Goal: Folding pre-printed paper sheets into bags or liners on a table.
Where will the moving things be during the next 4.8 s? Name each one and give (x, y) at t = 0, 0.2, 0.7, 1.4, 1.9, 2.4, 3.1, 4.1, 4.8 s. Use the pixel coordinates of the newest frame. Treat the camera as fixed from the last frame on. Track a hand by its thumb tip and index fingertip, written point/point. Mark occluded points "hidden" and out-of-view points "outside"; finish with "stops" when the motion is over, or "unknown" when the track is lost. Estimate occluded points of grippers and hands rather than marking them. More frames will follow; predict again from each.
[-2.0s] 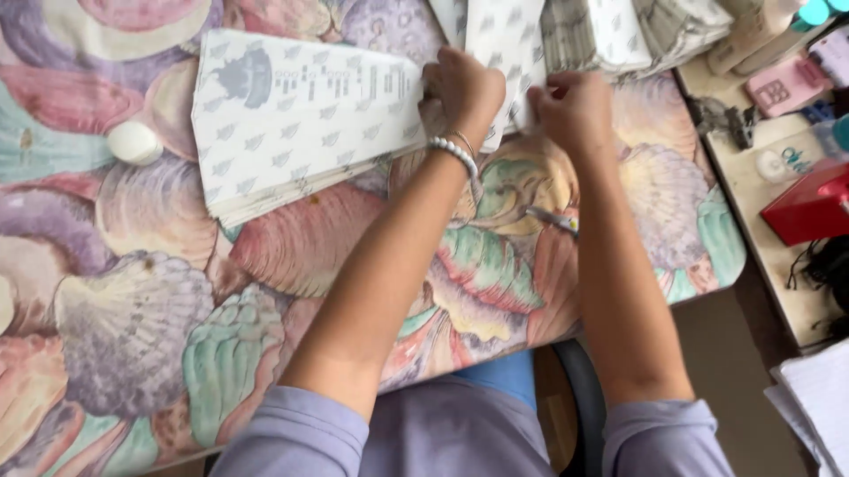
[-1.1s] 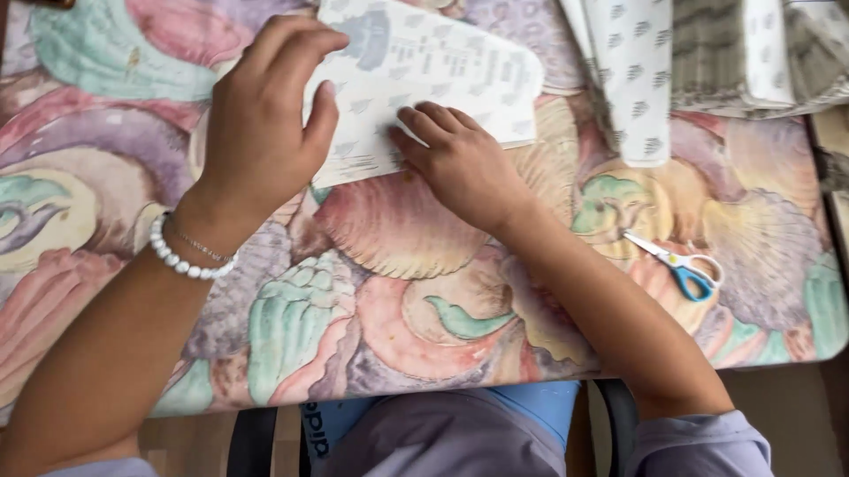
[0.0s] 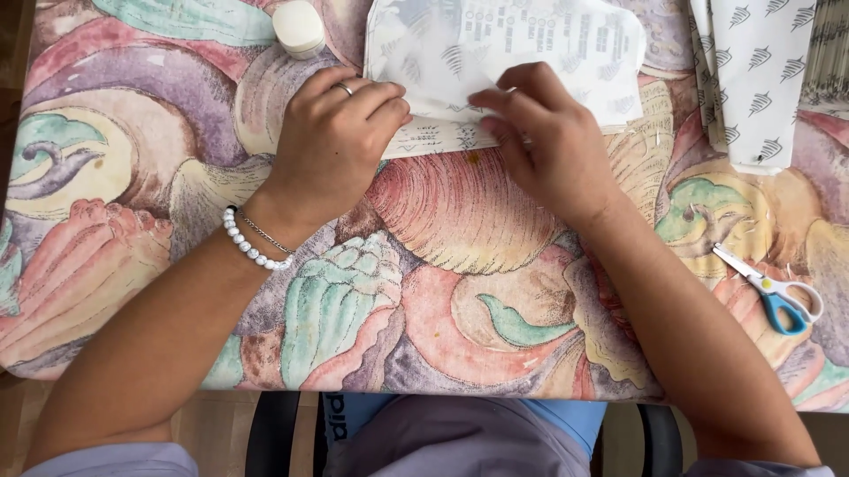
thin bunch of printed paper sheets: (507, 56) (506, 61) (509, 58) (506, 61) (508, 62) (511, 65) (562, 117) (562, 246) (544, 255)
left hand: (407, 115)/(408, 106) (410, 105)/(407, 101) (419, 135)/(409, 106) (415, 109)/(414, 108) (426, 110)/(423, 109) (438, 119)/(399, 90) (431, 148)/(426, 140) (431, 286)/(433, 212) (401, 295)/(402, 277)
right hand: (491, 117)/(477, 98) (475, 119)/(473, 114) (487, 97)/(491, 96) (467, 121)/(471, 110) (468, 115)/(471, 108) (463, 121)/(470, 110) (550, 196)/(537, 184) (665, 327)/(831, 297) (658, 314)/(825, 307)

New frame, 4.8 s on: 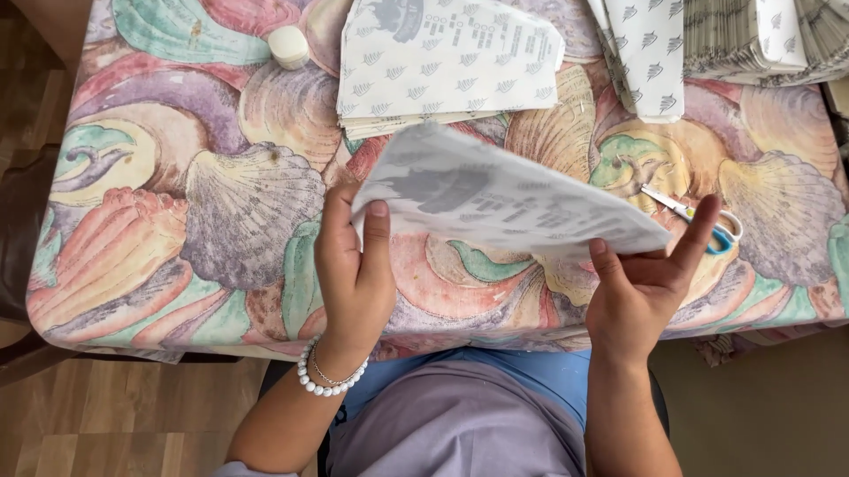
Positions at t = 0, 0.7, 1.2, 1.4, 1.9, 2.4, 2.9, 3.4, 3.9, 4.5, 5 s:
thin bunch of printed paper sheets: (497, 199) (491, 194) (487, 199) (487, 198) (493, 194) (472, 194) (479, 265) (487, 273) (487, 275) (489, 270) (491, 269)
left hand: (376, 205)/(377, 199) (370, 200)/(373, 199) (386, 209)/(373, 201) (386, 209)/(374, 199) (381, 208)/(374, 202) (384, 210)/(376, 209) (399, 278)/(394, 272) (411, 186)/(416, 184) (401, 180)/(410, 183) (399, 182)/(403, 192) (403, 194)/(399, 204)
right hand: (597, 238)/(717, 206) (581, 239)/(675, 190) (569, 240)/(655, 190) (569, 238)/(649, 188) (582, 235)/(659, 185) (536, 149)/(555, 128) (526, 182)/(525, 195) (475, 193)/(469, 185) (474, 195)/(471, 189) (477, 205)/(475, 203) (473, 218)/(472, 216)

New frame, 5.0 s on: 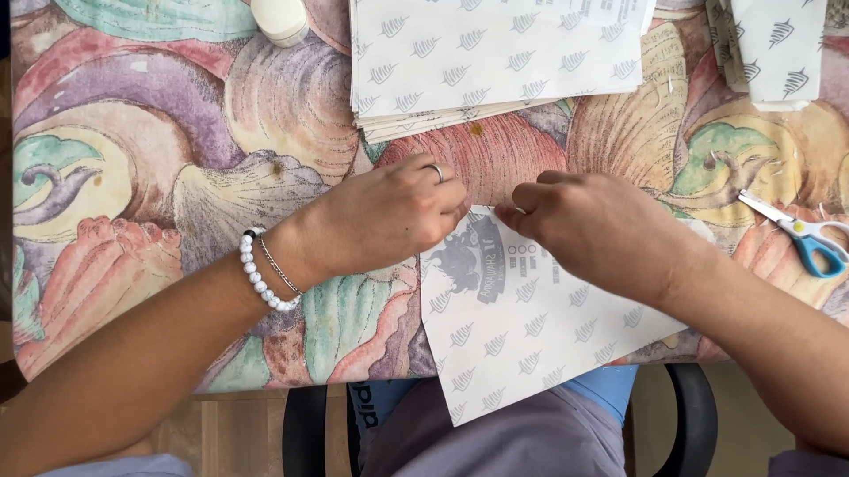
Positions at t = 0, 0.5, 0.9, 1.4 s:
left hand: (438, 206)/(435, 219) (453, 199)/(427, 221) (402, 197)/(387, 212) (442, 217)/(473, 202)
right hand: (526, 235)/(524, 231) (537, 215)/(474, 200) (531, 216)/(467, 198) (527, 224)/(511, 225)

